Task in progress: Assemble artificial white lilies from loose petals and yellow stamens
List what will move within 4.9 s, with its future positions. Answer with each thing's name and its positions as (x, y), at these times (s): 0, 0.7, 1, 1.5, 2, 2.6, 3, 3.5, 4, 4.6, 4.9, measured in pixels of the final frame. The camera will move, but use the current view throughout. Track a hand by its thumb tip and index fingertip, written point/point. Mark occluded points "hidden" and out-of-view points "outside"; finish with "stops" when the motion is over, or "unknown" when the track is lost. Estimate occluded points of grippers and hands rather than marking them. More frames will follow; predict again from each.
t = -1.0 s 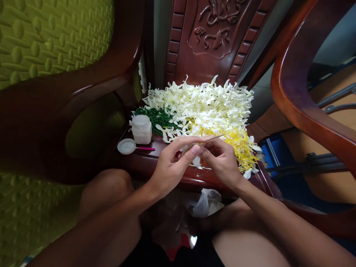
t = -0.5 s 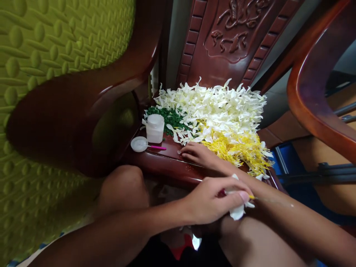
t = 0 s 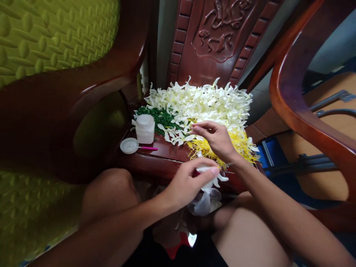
partly assembled white lily on a stem: (209, 177) (198, 158) (198, 158) (197, 159) (195, 156) (183, 153) (186, 156) (183, 154) (187, 150) (188, 153) (185, 157)
white lily petal layer: hidden hidden hidden hidden hidden hidden hidden hidden (222, 138) (209, 140) (201, 152)
left hand: (219, 169)/(219, 170) (205, 149)/(204, 149) (205, 149)/(205, 149) (204, 150)/(204, 149) (201, 143)/(201, 138) (191, 139)/(189, 143) (195, 142)/(195, 147) (191, 142)/(192, 145) (179, 134)/(183, 125) (171, 131)/(185, 131) (171, 129)/(186, 139)
right hand: (193, 129)/(192, 127) (223, 140)/(221, 131) (217, 143)/(216, 132) (217, 144)/(217, 135) (205, 149)/(203, 136) (198, 119)/(196, 123) (190, 101)/(196, 106) (200, 100)/(200, 101) (237, 137)/(237, 132) (215, 149)/(221, 148) (214, 152)/(217, 149)

